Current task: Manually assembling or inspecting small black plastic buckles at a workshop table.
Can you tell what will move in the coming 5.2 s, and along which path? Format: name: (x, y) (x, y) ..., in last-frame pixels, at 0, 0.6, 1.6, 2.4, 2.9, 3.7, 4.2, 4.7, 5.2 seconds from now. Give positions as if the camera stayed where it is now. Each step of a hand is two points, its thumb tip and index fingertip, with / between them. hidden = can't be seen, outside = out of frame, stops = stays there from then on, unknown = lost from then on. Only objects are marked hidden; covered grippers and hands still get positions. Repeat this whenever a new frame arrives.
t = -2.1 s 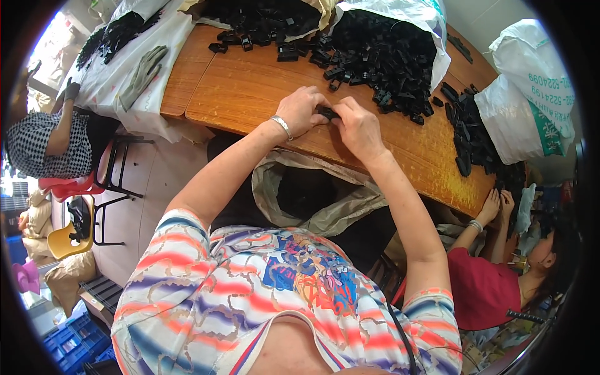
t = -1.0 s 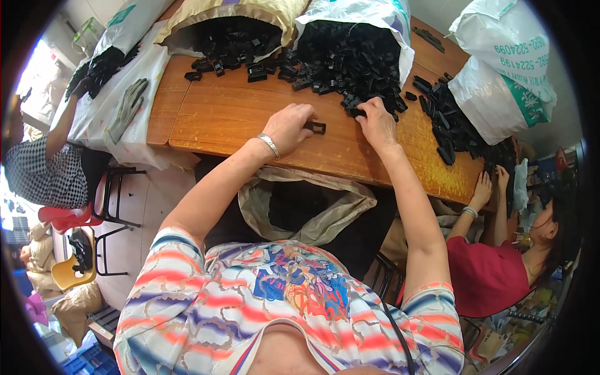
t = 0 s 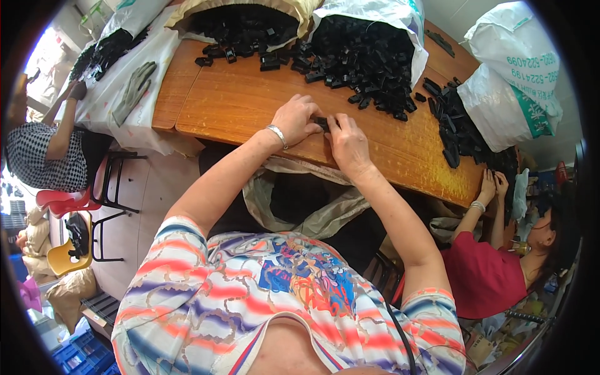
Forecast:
black buckle frame: hidden (308, 73) (321, 115) (316, 117) hidden hidden hidden hidden hidden
black buckle insert: hidden hidden (365, 121) (320, 119) hidden hidden hidden hidden hidden
black buckle insert: hidden hidden hidden hidden hidden (350, 117) (327, 114) (318, 115) hidden
left hand: (317, 127)/(317, 115) (311, 79)/(309, 75) (314, 120)/(316, 105) (314, 119)/(316, 109) (298, 75)/(304, 63) (314, 123)/(315, 108) (312, 120)/(312, 109) (311, 119)/(312, 109) (276, 82)/(278, 64)
right hand: (329, 132)/(329, 116) (356, 128)/(356, 123) (366, 122)/(369, 116) (326, 130)/(327, 121) (317, 191)/(317, 177) (350, 121)/(358, 113) (327, 118)/(327, 109) (325, 124)/(321, 111) (312, 187)/(311, 175)

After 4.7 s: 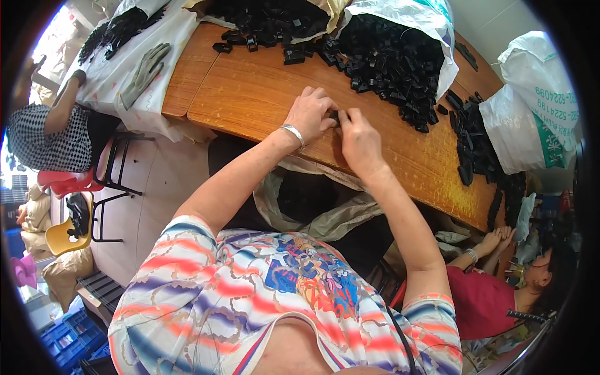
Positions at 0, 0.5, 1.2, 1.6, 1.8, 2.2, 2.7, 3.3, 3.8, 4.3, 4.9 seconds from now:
black buckle frame: hidden hidden (325, 101) (329, 118) (328, 114) (325, 112) (324, 124) hidden hidden hidden hidden
black buckle insert: hidden hidden (364, 93) (358, 118) (357, 120) (336, 115) (328, 126) hidden hidden hidden hidden
black buckle frame: hidden hidden hidden hidden hidden hidden hidden (336, 99) (334, 123) stops
black buckle insert: hidden hidden hidden hidden hidden hidden hidden hidden (365, 97) (358, 118) (342, 122)
left hand: (330, 120)/(332, 109) (297, 77)/(300, 59) (320, 96)/(325, 90) (326, 111)/(327, 104) (324, 117)/(325, 106) (322, 119)/(325, 108) (311, 116)/(324, 113) (332, 101)/(334, 93) (331, 132)/(328, 119) (324, 125)/(327, 111) (327, 126)/(329, 115)
right hand: (344, 127)/(341, 113) (324, 191)/(325, 178) (368, 95)/(365, 87) (361, 118)/(363, 111) (356, 124)/(360, 115) (337, 118)/(337, 112) (331, 134)/(335, 125) (366, 109)/(365, 102) (360, 101)/(363, 91) (355, 122)/(359, 112) (339, 127)/(340, 115)

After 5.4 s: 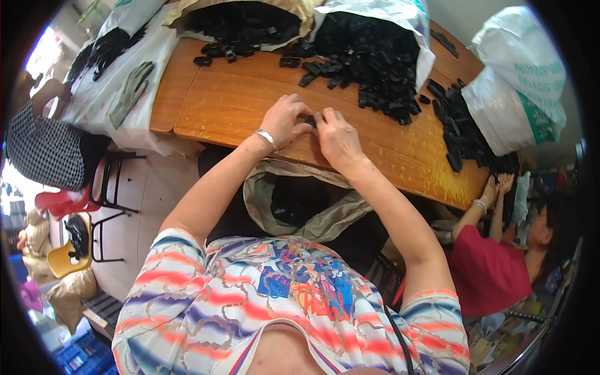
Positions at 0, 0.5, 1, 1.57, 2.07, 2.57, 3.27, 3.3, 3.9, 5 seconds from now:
black buckle frame: hidden (308, 78) (311, 89) (321, 115) (316, 127) (311, 127) hidden hidden hidden hidden
black buckle insert: hidden hidden (360, 101) (360, 116) (337, 124) (316, 129) hidden hidden hidden hidden
black buckle frame: hidden hidden hidden hidden hidden hidden (319, 86) (320, 89) (312, 107) (308, 106)
black buckle insert: hidden hidden hidden hidden hidden hidden hidden hidden (327, 106) (314, 106)
left hand: (307, 125)/(307, 114) (312, 84)/(304, 74) (309, 91)/(308, 85) (322, 120)/(323, 108) (311, 132)/(313, 117) (309, 133)/(312, 121) (313, 79)/(315, 77) (316, 82)/(317, 81) (306, 111)/(307, 98) (307, 113)/(307, 102)
right hand: (320, 129)/(317, 117) (343, 132)/(346, 126) (359, 102)/(364, 95) (353, 117)/(356, 112) (338, 129)/(340, 117) (326, 137)/(320, 123) (340, 112)/(336, 108) (345, 101)/(341, 98) (332, 108)/(328, 100) (320, 109)/(317, 101)

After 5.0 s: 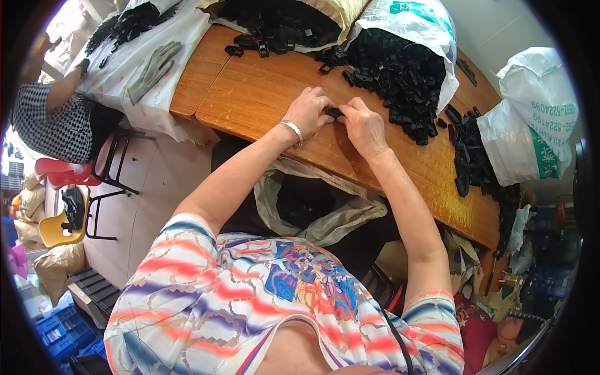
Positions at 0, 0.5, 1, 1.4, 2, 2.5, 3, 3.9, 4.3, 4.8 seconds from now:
black buckle frame: (331, 112) (334, 138) hidden hidden hidden hidden hidden hidden hidden hidden
black buckle insert: (337, 112) (339, 141) hidden hidden hidden hidden hidden hidden hidden hidden
black buckle insert: hidden hidden (365, 135) (363, 134) (363, 136) (364, 134) (341, 114) (323, 163) hidden hidden
black buckle frame: hidden hidden hidden hidden hidden (319, 97) (331, 115) (318, 161) hidden hidden
black buckle frame: hidden hidden hidden hidden hidden hidden hidden (322, 89) (334, 118) (330, 116)
black buckle insert: hidden hidden hidden hidden hidden hidden hidden hidden (368, 97) (342, 112)
left hand: (328, 118)/(330, 107) (327, 143)/(329, 130) (329, 116)/(340, 107) (340, 82)/(346, 75) (329, 78)/(341, 58) (315, 101)/(314, 93) (327, 122)/(327, 109) (318, 89)/(323, 84) (328, 113)/(327, 110) (325, 121)/(326, 109)
right hand: (343, 116)/(340, 108) (359, 127)/(358, 120) (367, 140)/(366, 129) (359, 137)/(367, 131) (361, 139)/(367, 133) (363, 137)/(369, 130) (340, 119)/(341, 109) (325, 171)/(327, 159) (364, 102)/(370, 96) (342, 115)/(344, 106)

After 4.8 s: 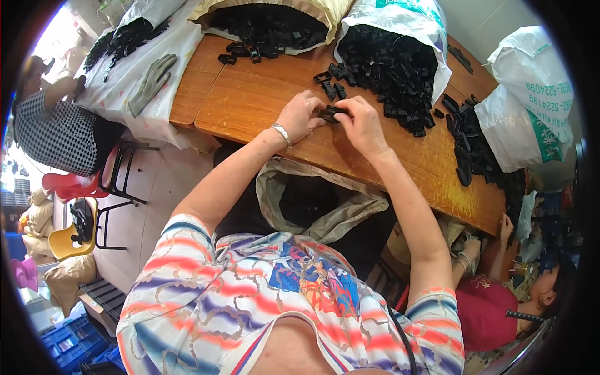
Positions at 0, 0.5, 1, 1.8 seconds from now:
black buckle frame: (322, 77) (322, 77) (325, 76) (337, 117)
left hand: (322, 120)/(322, 109) (320, 118)/(322, 109) (323, 90)/(329, 84) (340, 116)/(346, 106)
right hand: (338, 114)/(339, 105) (335, 123)/(329, 111) (346, 159)/(346, 151) (345, 126)/(351, 120)

